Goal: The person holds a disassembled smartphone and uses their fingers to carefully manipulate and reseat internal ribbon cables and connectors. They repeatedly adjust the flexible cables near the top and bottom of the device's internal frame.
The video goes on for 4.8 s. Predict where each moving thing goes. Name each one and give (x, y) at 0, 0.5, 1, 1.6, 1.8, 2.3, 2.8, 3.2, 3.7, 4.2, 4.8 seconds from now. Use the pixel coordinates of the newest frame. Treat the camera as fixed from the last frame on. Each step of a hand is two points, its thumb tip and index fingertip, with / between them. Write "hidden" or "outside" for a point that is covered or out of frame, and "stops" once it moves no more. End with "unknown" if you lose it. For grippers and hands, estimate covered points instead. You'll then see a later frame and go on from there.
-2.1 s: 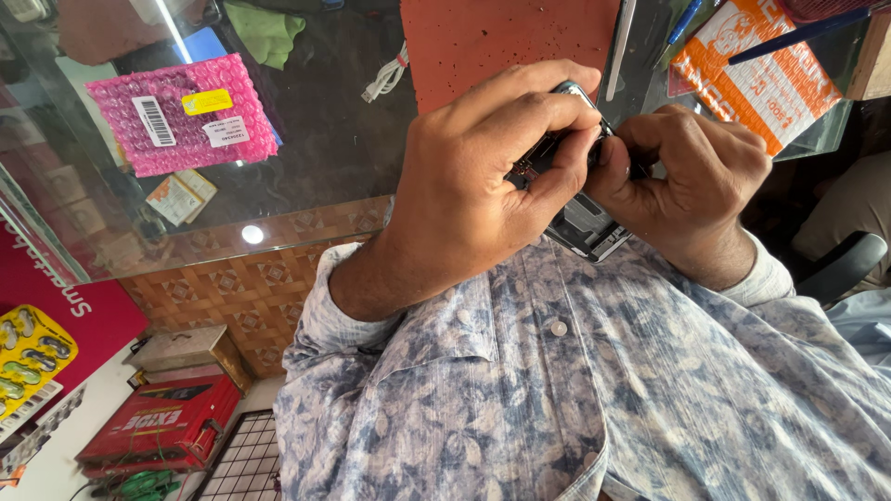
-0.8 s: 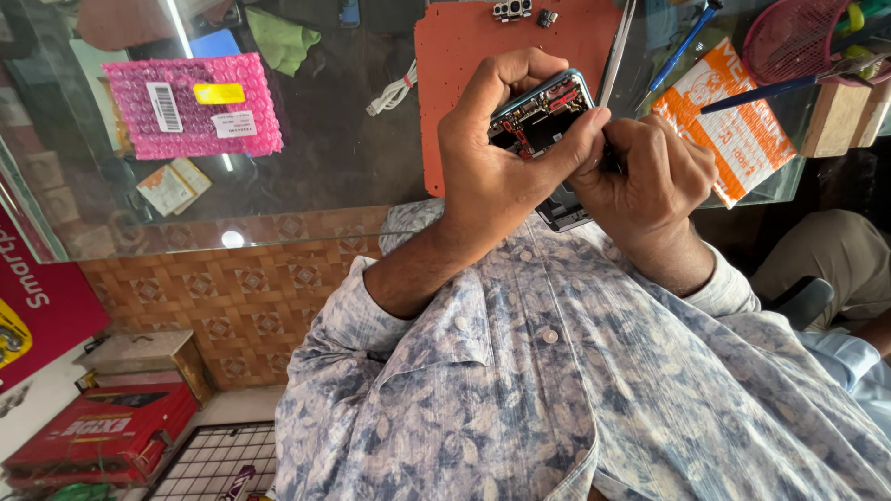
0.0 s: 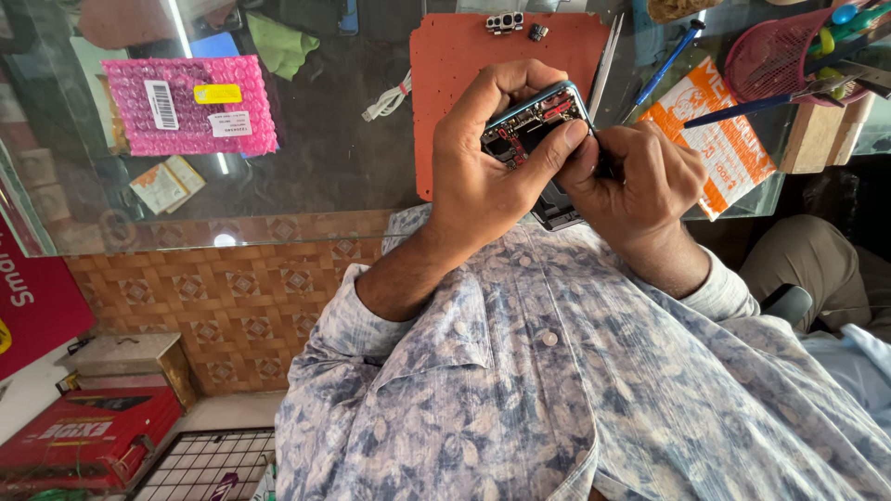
opened blue smartphone: (546, 147) (537, 170) (576, 199) (580, 196) (581, 196) (587, 199) (591, 200) (592, 202) (595, 208) (598, 214) (599, 214)
left hand: (580, 125)/(553, 85) (581, 160)/(574, 137) (605, 199)/(596, 161) (611, 195)/(597, 156) (609, 194)/(597, 157) (618, 199)/(606, 158) (621, 202)/(609, 156) (624, 204)/(608, 159) (622, 213)/(609, 165) (631, 219)/(612, 171) (635, 222)/(618, 172)
right hand: (582, 126)/(608, 145) (619, 162)/(629, 144) (616, 183)/(636, 148) (619, 177)/(638, 144) (621, 176)/(638, 146) (624, 175)/(641, 146) (623, 178)/(641, 147) (629, 179)/(643, 146) (632, 184)/(644, 151) (636, 189)/(644, 151) (643, 197)/(648, 154)

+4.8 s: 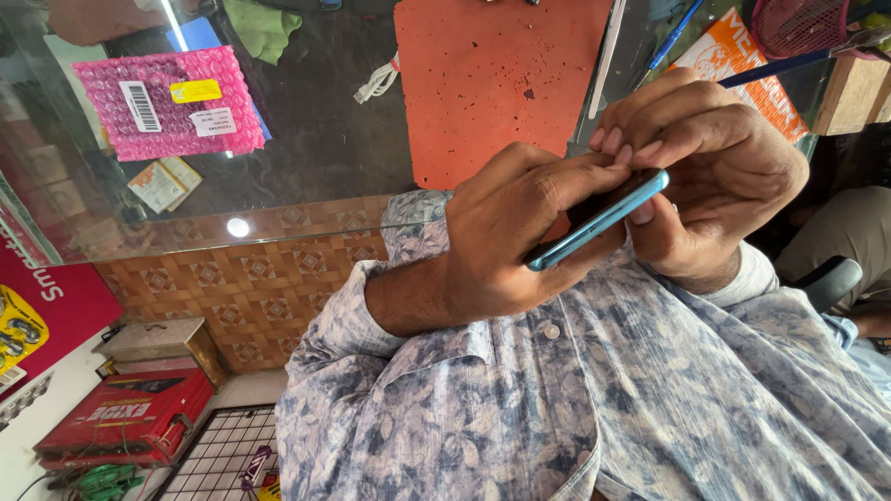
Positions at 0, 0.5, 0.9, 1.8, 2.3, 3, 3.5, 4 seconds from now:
opened blue smartphone: (597, 218) (599, 221) (599, 221) (574, 199) (584, 225) (591, 235) stops
left hand: (638, 221)/(615, 173) (637, 228)/(617, 176) (638, 229)/(616, 176) (609, 199)/(601, 157) (616, 213)/(601, 183) (625, 215)/(607, 186) stops
right hand: (642, 203)/(649, 151) (644, 199)/(652, 154) (644, 199)/(650, 153) (634, 178)/(644, 149) (633, 203)/(644, 162) (647, 214)/(653, 166) stops

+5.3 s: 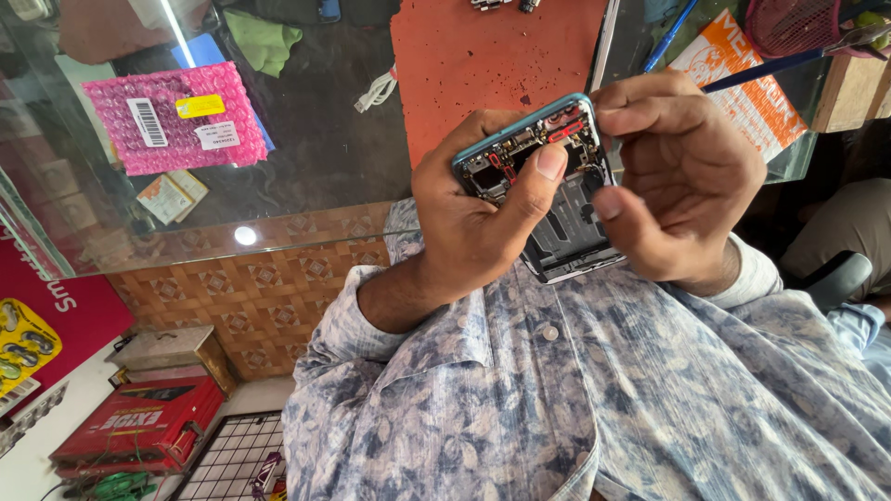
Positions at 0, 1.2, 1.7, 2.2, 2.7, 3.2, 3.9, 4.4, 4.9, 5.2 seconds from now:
opened blue smartphone: (548, 192) (581, 201) (562, 197) (575, 207) (575, 211) (565, 197) (561, 194) (580, 191) (551, 187) (555, 189)
left hand: (551, 158)/(546, 156) (608, 215)/(593, 165) (601, 201)/(583, 165) (616, 227)/(592, 175) (619, 241)/(595, 181) (606, 205)/(586, 169) (599, 197)/(579, 163) (606, 203)/(591, 165) (569, 168)/(557, 142) (575, 173)/(560, 143)
right hand: (610, 186)/(620, 121) (607, 162)/(631, 140) (615, 168)/(637, 150) (610, 172)/(635, 151) (605, 183)/(628, 154) (608, 167)/(632, 145) (609, 165)/(633, 139) (608, 165)/(636, 144) (610, 197)/(651, 134) (610, 185)/(636, 149)

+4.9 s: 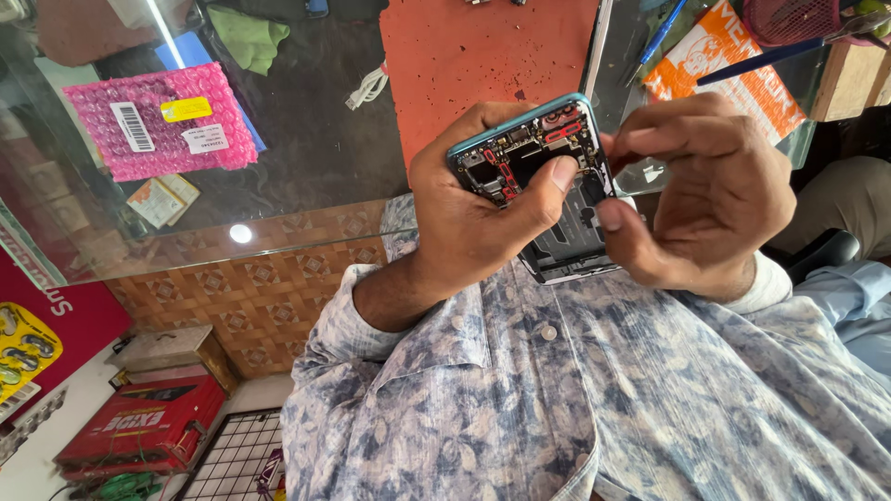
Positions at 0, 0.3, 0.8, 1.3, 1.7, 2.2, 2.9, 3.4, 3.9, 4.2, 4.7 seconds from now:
opened blue smartphone: (546, 188) (550, 189) (551, 194) (551, 194) (550, 193) (551, 194) (559, 165) (510, 193) (512, 170) (631, 152) (629, 183)
left hand: (564, 168)/(551, 141) (570, 173)/(554, 143) (590, 189)/(577, 158) (591, 188)/(579, 158) (587, 189)/(575, 155) (589, 188)/(575, 157) (603, 163)/(587, 137) (541, 172)/(527, 146) (542, 154)/(523, 131) (668, 146)/(658, 113) (680, 173)/(657, 142)
right hand: (607, 198)/(647, 132) (606, 185)/(632, 146) (613, 191)/(626, 159) (610, 191)/(620, 167) (608, 165)/(621, 144) (604, 167)/(627, 146) (610, 144)/(634, 137) (556, 165)/(581, 152) (574, 147)/(602, 132) (715, 135)/(744, 117) (696, 144)/(734, 138)

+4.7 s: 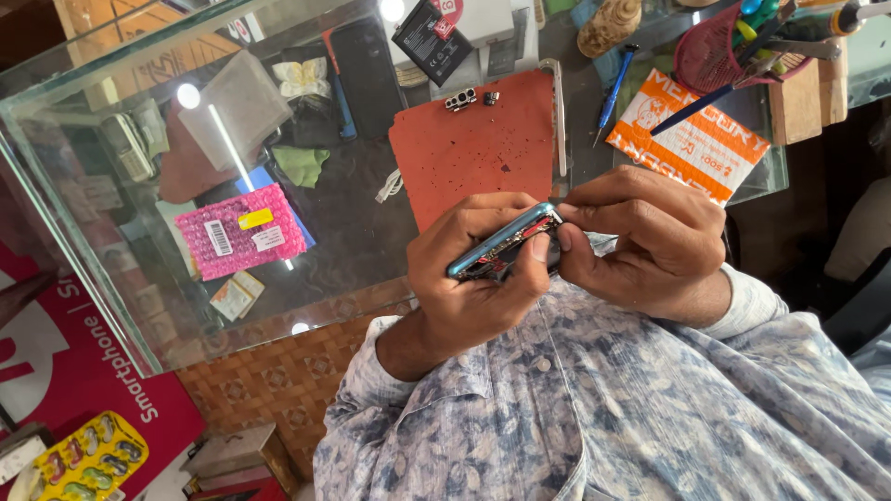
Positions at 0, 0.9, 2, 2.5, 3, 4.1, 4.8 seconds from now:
opened blue smartphone: (511, 248) (512, 243) (509, 234) (503, 227) (503, 223) (513, 232) (505, 242)
left hand: (540, 238)/(518, 220) (545, 237)/(525, 221) (519, 217)/(510, 201) (525, 216)/(511, 206) (517, 208)/(510, 189) (532, 230)/(522, 215) (506, 224)/(502, 210)
right hand: (556, 217)/(575, 211) (560, 215)/(575, 208) (558, 210)/(567, 202) (552, 196)/(569, 195) (545, 194)/(562, 196) (546, 211)/(562, 208) (543, 226)/(567, 216)

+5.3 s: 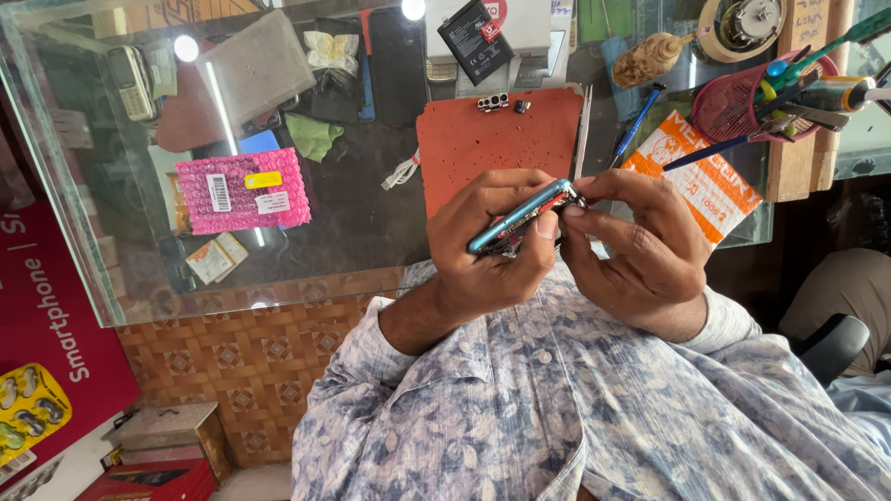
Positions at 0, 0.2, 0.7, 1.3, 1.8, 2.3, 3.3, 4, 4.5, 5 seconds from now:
opened blue smartphone: (529, 220) (530, 221) (531, 228) (534, 236) (533, 228) (544, 191) (580, 160) (640, 172) (615, 178) (586, 187)
left hand: (548, 214)/(536, 197) (550, 216)/(540, 194) (554, 220)/(526, 212) (561, 233)/(532, 218) (557, 218)/(531, 206) (538, 153)/(526, 140) (574, 154)/(574, 148) (614, 185)/(617, 179) (597, 218)/(581, 151) (567, 233)/(544, 183)
right hand: (562, 208)/(578, 206) (562, 210)/(579, 209) (555, 225)/(573, 220) (558, 224)/(580, 221) (555, 208)/(579, 208) (578, 191)/(583, 146) (605, 179)/(595, 166) (666, 180)/(642, 191) (662, 209)/(621, 196) (614, 205)/(605, 161)

